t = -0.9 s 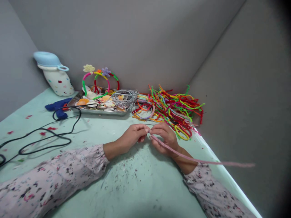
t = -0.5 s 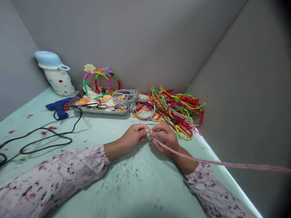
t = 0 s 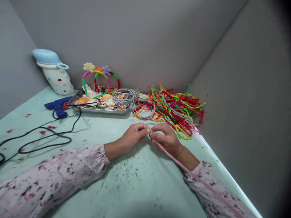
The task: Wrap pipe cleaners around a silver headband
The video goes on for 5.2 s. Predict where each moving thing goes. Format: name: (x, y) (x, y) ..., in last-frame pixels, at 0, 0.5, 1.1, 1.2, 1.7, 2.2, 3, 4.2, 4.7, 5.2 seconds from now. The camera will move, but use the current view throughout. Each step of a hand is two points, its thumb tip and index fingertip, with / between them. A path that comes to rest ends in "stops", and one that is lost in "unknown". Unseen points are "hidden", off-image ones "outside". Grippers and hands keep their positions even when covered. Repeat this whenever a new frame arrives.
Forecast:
pink pipe cleaner: (186, 169) (177, 170) (174, 170) (175, 168) (181, 172) (181, 173) (181, 172) (181, 170) (149, 130) (151, 117)
right hand: (153, 138)/(150, 137) (155, 135)/(150, 132) (151, 134)/(149, 130) (151, 133)/(149, 130) (151, 133)/(148, 131) (153, 132)/(149, 132) (153, 131)/(150, 131) (153, 134)/(152, 133) (155, 133)/(149, 130) (153, 131)/(148, 126)

